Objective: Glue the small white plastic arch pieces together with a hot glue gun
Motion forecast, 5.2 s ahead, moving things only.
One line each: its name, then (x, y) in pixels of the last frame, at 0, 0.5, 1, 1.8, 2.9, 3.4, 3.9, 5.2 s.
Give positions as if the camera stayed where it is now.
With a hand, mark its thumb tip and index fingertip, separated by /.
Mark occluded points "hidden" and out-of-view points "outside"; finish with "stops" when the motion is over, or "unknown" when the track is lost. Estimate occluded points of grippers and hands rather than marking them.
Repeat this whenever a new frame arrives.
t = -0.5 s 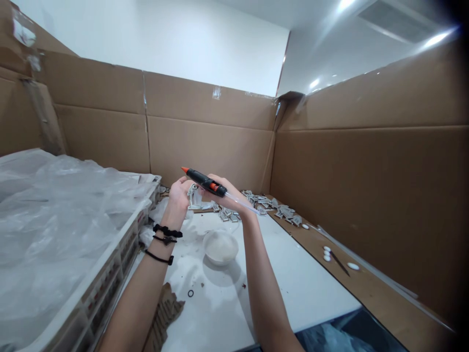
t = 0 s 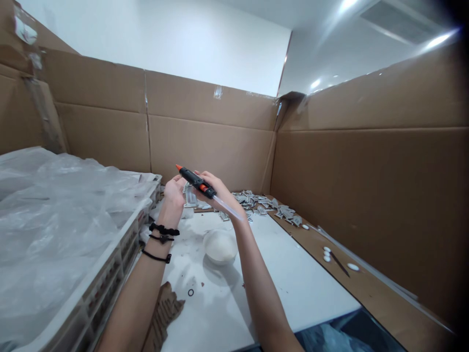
black and orange hot glue gun: (196, 182) (194, 179) (220, 165) (231, 173) (230, 176) (245, 170) (243, 169) (235, 176)
white plastic arch piece: (190, 195) (186, 190) (206, 174) (202, 175) (204, 175) (202, 172) (208, 178) (209, 178)
right hand: (194, 191)/(194, 190) (188, 190)/(192, 186) (208, 172)/(212, 170) (226, 170)/(227, 186) (224, 173)/(232, 188) (237, 168)/(242, 182) (240, 166)/(236, 180) (232, 171)/(238, 188)

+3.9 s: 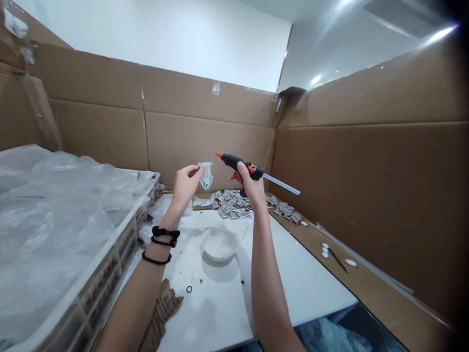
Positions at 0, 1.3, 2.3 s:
black and orange hot glue gun: (240, 165) (232, 172) (239, 170)
right hand: (238, 162)/(234, 177) (229, 167)/(236, 185) (238, 164)/(237, 182)

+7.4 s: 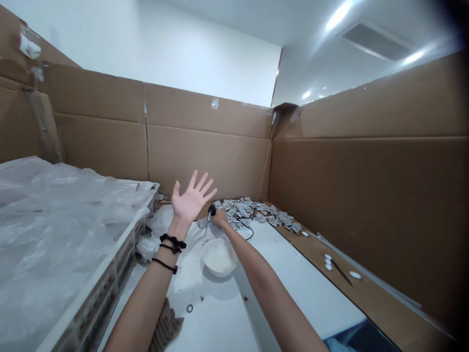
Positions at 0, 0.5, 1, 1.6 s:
black and orange hot glue gun: (213, 210) (220, 188) (224, 180) (261, 174)
small clear plastic bag: (204, 221) (208, 209) (215, 203) (241, 197)
left hand: (181, 179)/(198, 169) (172, 195)/(188, 185) (177, 190)/(199, 183) (182, 182)/(205, 179)
right hand: (208, 216)/(212, 213) (214, 195)/(213, 195) (222, 190)/(222, 186) (250, 181)/(251, 180)

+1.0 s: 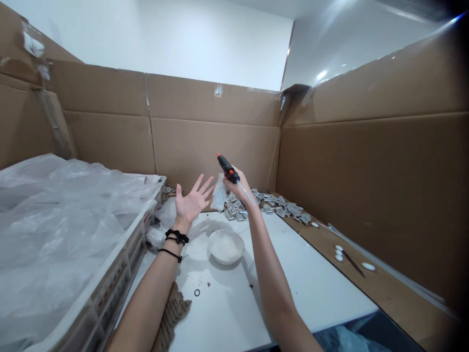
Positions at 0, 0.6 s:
black and orange hot glue gun: (228, 170) (266, 163)
small clear plastic bag: (219, 194) (246, 187)
right hand: (226, 180)/(226, 177) (254, 171)/(256, 170)

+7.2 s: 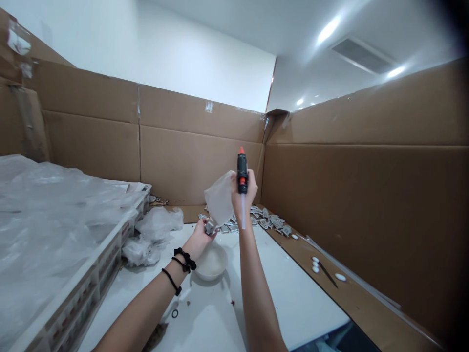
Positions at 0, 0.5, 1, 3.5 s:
black and orange hot glue gun: (242, 171) (263, 172) hidden (258, 179)
small clear plastic bag: (221, 198) (225, 187) (34, 163) (67, 177)
stack of white plastic arch pieces: (194, 215) (191, 226) (84, 202) (219, 233)
right hand: (236, 174)/(238, 178) (253, 172)/(254, 177) unknown

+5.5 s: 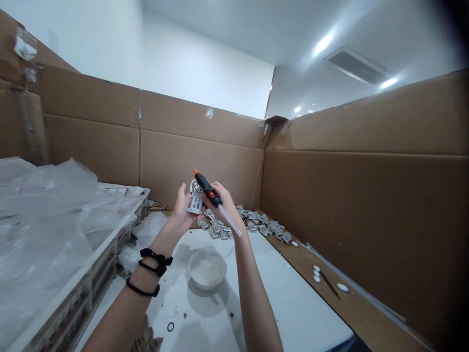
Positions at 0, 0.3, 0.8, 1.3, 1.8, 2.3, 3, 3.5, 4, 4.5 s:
black and orange hot glue gun: (208, 190) (207, 191) (210, 186) (220, 190) (216, 191) (216, 192) (216, 192) (222, 188) (225, 182) (231, 182)
stack of white plastic arch pieces: (195, 198) (195, 200) (195, 196) (186, 188) (188, 189) (188, 189) (187, 189) (187, 187) (202, 198) (193, 185)
left hand: (190, 180)/(203, 196) (188, 181)/(201, 196) (198, 191)/(198, 193) (191, 190)/(191, 185) (192, 190)/(191, 186) (193, 190)/(191, 187) (192, 191)/(190, 187) (193, 190)/(185, 187) (204, 201)/(202, 187) (199, 184)/(195, 187)
right hand: (204, 196)/(206, 199) (206, 200)/(204, 200) (202, 193)/(207, 194) (214, 188)/(215, 201) (210, 191)/(215, 204) (210, 192)/(215, 205) (209, 192)/(218, 203) (215, 187)/(222, 200) (213, 189)/(214, 192) (216, 190)/(217, 192)

